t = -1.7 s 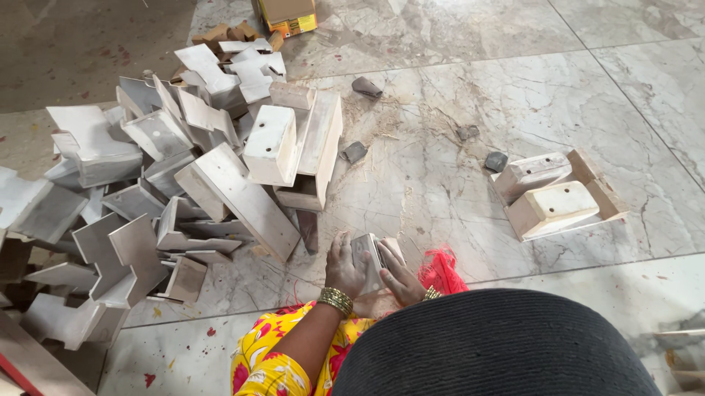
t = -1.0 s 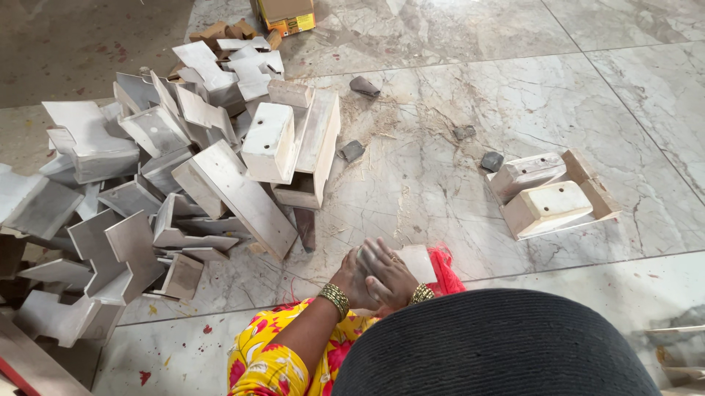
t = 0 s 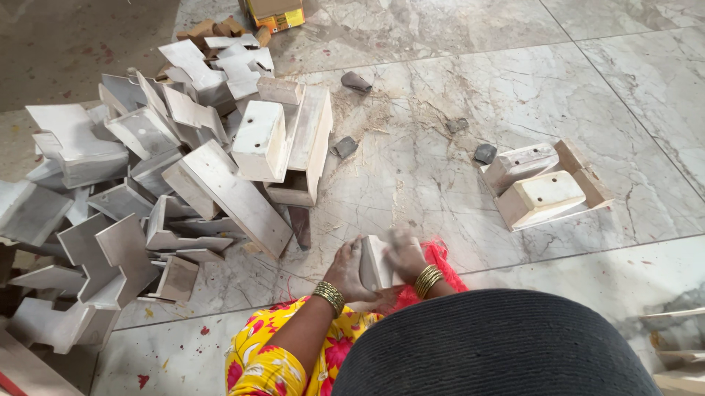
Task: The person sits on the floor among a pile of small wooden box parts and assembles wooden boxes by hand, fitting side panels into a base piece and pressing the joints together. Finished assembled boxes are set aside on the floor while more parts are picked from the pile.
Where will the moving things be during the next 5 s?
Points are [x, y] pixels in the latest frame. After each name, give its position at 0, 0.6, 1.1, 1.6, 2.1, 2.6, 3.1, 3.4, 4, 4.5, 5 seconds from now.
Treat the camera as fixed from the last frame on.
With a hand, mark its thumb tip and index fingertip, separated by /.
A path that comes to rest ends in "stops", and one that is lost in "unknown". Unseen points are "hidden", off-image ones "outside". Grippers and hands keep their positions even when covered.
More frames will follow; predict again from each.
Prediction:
small whitewashed wooden holder with notched sides: [377, 262] [377, 256] [378, 255] [375, 258] [379, 259] [384, 261] [379, 261] [372, 253] [368, 251] [378, 254] [372, 248]
folded gray sandpaper piece: [394, 239] [406, 234] [392, 240] [393, 238] [396, 239] [403, 236] [401, 235] [412, 234] [389, 239] [403, 233] [391, 238]
left hand: [381, 296]/[356, 233] [378, 291]/[351, 230] [378, 288]/[360, 229] [370, 288]/[366, 232] [370, 290]/[371, 235] [374, 290]/[377, 239] [372, 293]/[380, 244] [367, 285]/[372, 236] [373, 287]/[346, 226] [376, 295]/[354, 228] [375, 278]/[338, 223]
right hand: [383, 254]/[381, 236] [400, 241]/[404, 232] [402, 261]/[387, 224] [409, 258]/[396, 228] [413, 254]/[395, 230] [410, 250]/[401, 223] [405, 251]/[401, 221] [407, 261]/[406, 226] [387, 256]/[384, 225] [388, 247]/[395, 228] [390, 242]/[390, 237]

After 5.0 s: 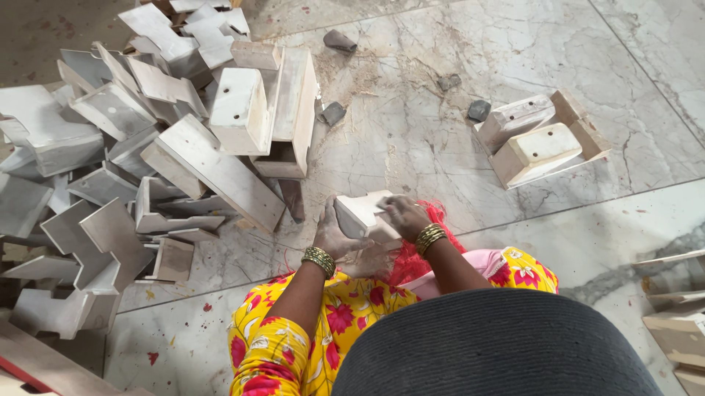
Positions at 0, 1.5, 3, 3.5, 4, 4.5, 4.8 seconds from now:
small whitewashed wooden holder with notched sides: [367, 216] [361, 221] [358, 223] [378, 215] [378, 221] [355, 226] [347, 220]
folded gray sandpaper piece: [386, 205] [392, 193] [421, 202] [402, 197] [398, 224] [409, 202] [369, 218]
left hand: [371, 245]/[330, 193] [354, 213]/[327, 203] [351, 214]/[326, 207] [376, 249]/[349, 200] [377, 255]/[363, 202] [365, 233]/[349, 201] [359, 224]/[340, 200]
right hand: [385, 208]/[385, 204] [392, 219]/[385, 188] [395, 206]/[407, 187] [397, 217]/[397, 187] [403, 244]/[402, 211] [411, 222]/[410, 197] [383, 239]/[367, 209]

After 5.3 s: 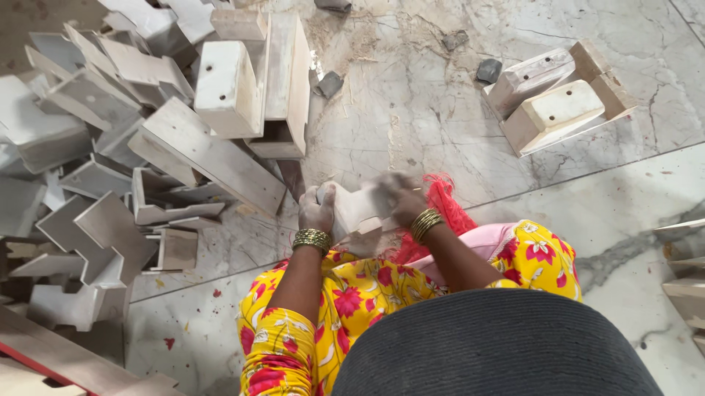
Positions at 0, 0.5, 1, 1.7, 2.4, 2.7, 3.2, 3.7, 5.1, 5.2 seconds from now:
small whitewashed wooden holder with notched sides: [355, 208] [363, 205] [364, 207] [358, 202] [369, 181] [360, 186] [361, 186] [363, 190] [354, 192] [362, 188]
folded gray sandpaper piece: [384, 196] [410, 184] [407, 189] [413, 192] [409, 177] [390, 179] [386, 180] [390, 193] [377, 181] [357, 196]
left hand: [332, 187]/[317, 186] [336, 186]/[326, 198] [327, 181]/[331, 190] [315, 177]/[324, 199] [372, 206]/[331, 173] [365, 201]/[312, 187] [369, 203]/[326, 175] [371, 215]/[336, 171] [341, 193]/[313, 177] [341, 190]/[319, 179]
right hand: [385, 215]/[374, 185] [407, 206]/[401, 167] [404, 206]/[396, 171] [404, 205]/[405, 170] [411, 199]/[408, 159] [402, 202]/[394, 167] [399, 199]/[390, 164] [395, 202]/[397, 180] [390, 211]/[370, 176] [387, 217]/[361, 186]

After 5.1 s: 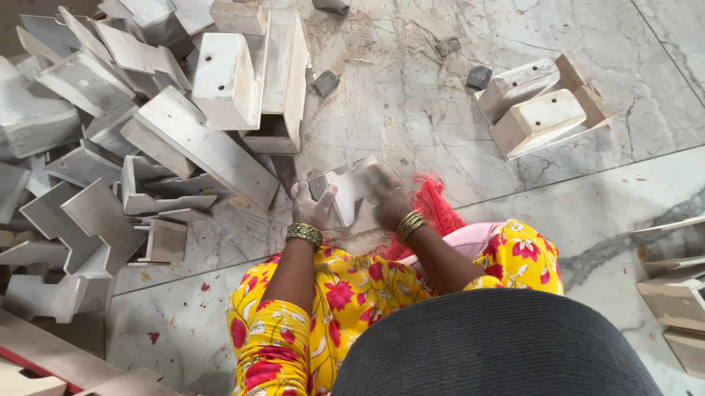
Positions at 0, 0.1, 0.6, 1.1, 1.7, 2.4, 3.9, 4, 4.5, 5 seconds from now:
small whitewashed wooden holder with notched sides: [347, 189] [354, 186] [349, 189] [353, 189] [356, 188] [353, 186] [348, 178] [350, 181] [358, 182] [366, 195]
folded gray sandpaper piece: [369, 179] [349, 194] [363, 180] [357, 182] [395, 158] [391, 170] [369, 185] [377, 180] [380, 180] [381, 170]
left hand: [334, 190]/[306, 173] [333, 187]/[311, 176] [331, 182]/[317, 198] [343, 199]/[329, 189] [352, 223]/[348, 200] [354, 214]/[318, 170] [358, 199]/[318, 161] [360, 203]/[324, 161] [362, 209]/[337, 161] [362, 226]/[355, 167]
right hand: [382, 210]/[362, 175] [378, 215]/[354, 184] [387, 199]/[367, 170] [383, 206]/[357, 180] [398, 185]/[395, 153] [390, 199]/[380, 171] [383, 212]/[364, 179] [390, 207]/[373, 174] [397, 207]/[381, 176] [394, 196]/[378, 162]

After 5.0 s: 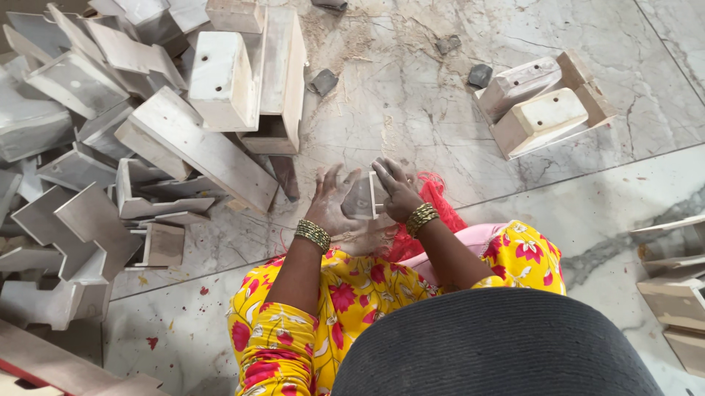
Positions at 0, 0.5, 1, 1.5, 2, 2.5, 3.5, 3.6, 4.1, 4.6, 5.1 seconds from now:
small whitewashed wooden holder with notched sides: [366, 196] [354, 195] [366, 194] [366, 200] [371, 197] [355, 185] [374, 187] [374, 187] [373, 185] [382, 178] [382, 179]
folded gray sandpaper piece: [381, 171] [379, 177] [356, 185] [383, 182] [395, 178] [362, 188] [378, 168] [377, 164] [362, 166] [360, 202] [358, 201]
left hand: [363, 227]/[355, 168] [362, 197]/[322, 170] [367, 225]/[339, 161] [370, 233]/[342, 164] [372, 226]/[350, 173] [347, 185]/[346, 177] [366, 200]/[363, 185] [366, 200]/[365, 185] [363, 200]/[359, 184] [368, 196]/[364, 187] [364, 197]/[361, 182]
right hand: [394, 196]/[378, 162] [383, 203]/[376, 169] [377, 204]/[365, 176] [373, 189]/[371, 176] [388, 181]/[391, 162] [364, 199]/[367, 170] [375, 194]/[369, 170] [382, 195]/[375, 169] [366, 185]/[359, 170] [372, 210]/[362, 197] [371, 210]/[362, 192]

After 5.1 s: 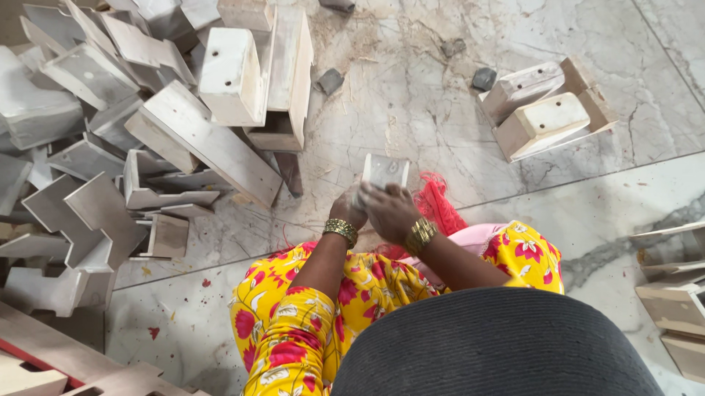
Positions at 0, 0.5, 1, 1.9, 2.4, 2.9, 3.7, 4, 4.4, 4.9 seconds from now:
small whitewashed wooden holder with notched sides: [384, 178] [364, 175] [366, 178] [363, 179] [417, 193] [614, 223] [620, 258] [630, 260] [677, 246] [676, 255]
folded gray sandpaper piece: [360, 199] [374, 175] [377, 172] [406, 170] [485, 209] [645, 249] [569, 247] [582, 255] [622, 225] [608, 240]
left hand: [366, 195]/[364, 181] [355, 188]/[359, 188] [358, 186]/[355, 180] [336, 183]/[346, 183] [392, 189]/[396, 192] [558, 249]/[550, 214] [561, 285]/[551, 270] [557, 273]/[551, 261] [559, 275]/[559, 263] [554, 267]/[561, 256]
right hand: [373, 208]/[364, 191] [384, 189]/[374, 170] [386, 180]/[380, 161] [405, 172]/[402, 156] [462, 236]/[484, 190] [626, 262]/[653, 234] [571, 267]/[576, 247] [579, 279]/[593, 249] [625, 234]/[640, 218] [613, 248]/[616, 237]

